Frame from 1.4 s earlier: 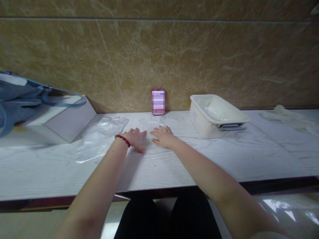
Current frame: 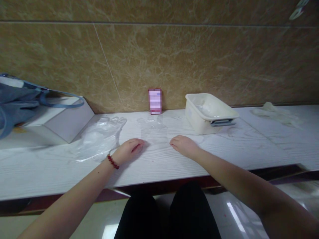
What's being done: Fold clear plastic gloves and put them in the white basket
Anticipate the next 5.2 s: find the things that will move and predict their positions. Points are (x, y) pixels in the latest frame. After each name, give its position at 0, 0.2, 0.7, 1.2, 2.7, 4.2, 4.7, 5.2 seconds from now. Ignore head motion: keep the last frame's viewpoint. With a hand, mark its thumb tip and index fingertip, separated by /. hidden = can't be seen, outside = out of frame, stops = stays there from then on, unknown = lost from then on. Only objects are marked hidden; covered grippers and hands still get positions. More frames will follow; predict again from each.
left hand: (142, 147)/(145, 145) (138, 149)/(141, 147) (140, 151)/(144, 149) (146, 155)/(151, 141) (150, 140)/(148, 135) (146, 128)/(143, 125) (147, 129)/(146, 125) (145, 131)/(147, 126)
right hand: (172, 145)/(170, 145) (173, 146)/(169, 145) (172, 145)/(170, 147) (170, 140)/(169, 139) (168, 133)/(168, 134) (165, 129)/(164, 129) (167, 127)/(167, 122) (156, 134)/(156, 127)

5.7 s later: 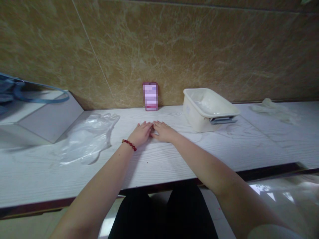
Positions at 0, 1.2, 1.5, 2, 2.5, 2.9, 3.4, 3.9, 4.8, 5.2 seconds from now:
clear plastic glove: (152, 132) (154, 131) (154, 130) (154, 127) (151, 131) (150, 128) (150, 129) (147, 125) (150, 126) (150, 126)
left hand: (148, 130)/(152, 124) (154, 145)/(156, 141) (154, 142)/(155, 142) (150, 131)/(153, 129) (144, 125)/(150, 124) (143, 127)/(147, 121) (140, 124)/(142, 120) (131, 119)/(135, 121) (143, 127)/(140, 123) (144, 132)/(142, 123)
right hand: (151, 135)/(152, 125) (171, 141)/(167, 137) (165, 144)/(160, 135) (161, 128)/(160, 119) (156, 130)/(156, 131) (157, 127)/(156, 125) (164, 119)/(161, 118) (160, 123)/(156, 124) (158, 127)/(161, 123) (160, 124)/(162, 121)

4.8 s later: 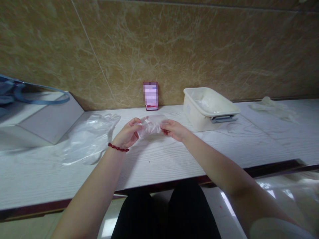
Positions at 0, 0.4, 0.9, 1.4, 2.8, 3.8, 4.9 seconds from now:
clear plastic glove: (151, 125) (151, 126) (153, 128) (149, 124) (153, 125) (154, 126) (212, 104)
left hand: (144, 127)/(141, 123) (146, 132)/(143, 123) (143, 132)/(143, 123) (140, 129)/(138, 119) (146, 127)/(145, 124) (149, 137)/(150, 122) (149, 128)/(150, 122)
right hand: (160, 127)/(162, 123) (161, 124)/(163, 121) (168, 116)/(165, 121) (161, 127)/(159, 128) (162, 123)/(165, 118) (162, 123)/(161, 120) (211, 97)/(208, 97)

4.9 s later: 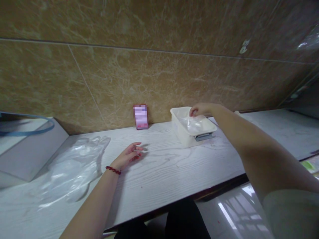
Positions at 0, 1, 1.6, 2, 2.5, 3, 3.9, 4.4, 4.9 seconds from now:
clear plastic glove: (194, 123) (189, 124) (188, 123) (187, 123) (191, 122) (191, 122) hidden hidden hidden
clear bag of plastic gloves: (74, 170) (74, 170) (74, 170) (74, 170) (74, 170) (74, 170) (74, 170) (76, 163) (75, 170)
left hand: (140, 151)/(141, 144) (140, 151)/(142, 146) (141, 152)/(142, 146) (141, 152)/(142, 146) (141, 151)/(142, 146) (140, 164)/(143, 157) (81, 191)/(78, 179) (81, 183)/(83, 171) (64, 180)/(69, 175)
right hand: (193, 117)/(191, 117) (187, 127)/(189, 127) (190, 138)/(182, 126) (191, 137)/(182, 126) (196, 125)/(193, 118) (179, 138)/(172, 136) (150, 156)/(149, 157) stops

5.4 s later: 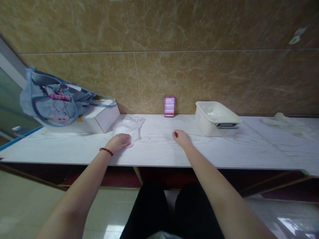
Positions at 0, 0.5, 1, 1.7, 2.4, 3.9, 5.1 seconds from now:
clear plastic glove: hidden hidden hidden hidden hidden (139, 139) (154, 129)
clear bag of plastic gloves: (128, 131) (128, 131) (128, 132) (131, 132) (129, 133) (126, 140) (125, 128)
left hand: (131, 142)/(131, 137) (127, 136)/(127, 136) (127, 133)/(124, 134) (127, 130)/(127, 130) (136, 132)/(137, 132) (131, 139)/(132, 131) (119, 109)/(117, 111)
right hand: (174, 134)/(173, 135) (174, 134)/(173, 135) (174, 134)/(173, 135) (174, 134)/(173, 135) (151, 135)/(150, 129) (149, 140)/(152, 135) (170, 129)/(170, 130)

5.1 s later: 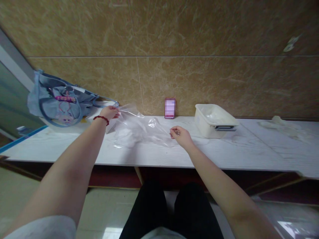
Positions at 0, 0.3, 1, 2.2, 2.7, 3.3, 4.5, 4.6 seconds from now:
clear plastic glove: (155, 131) (158, 132) (158, 134) (174, 111) (174, 126) (175, 134) (172, 135) (172, 135)
right hand: (170, 131)/(170, 131) (172, 131)/(172, 131) (171, 131)/(170, 132) (185, 99)/(183, 98) (182, 127)/(180, 126) (181, 148)/(178, 146) (186, 130)/(186, 130) (186, 130)/(186, 131)

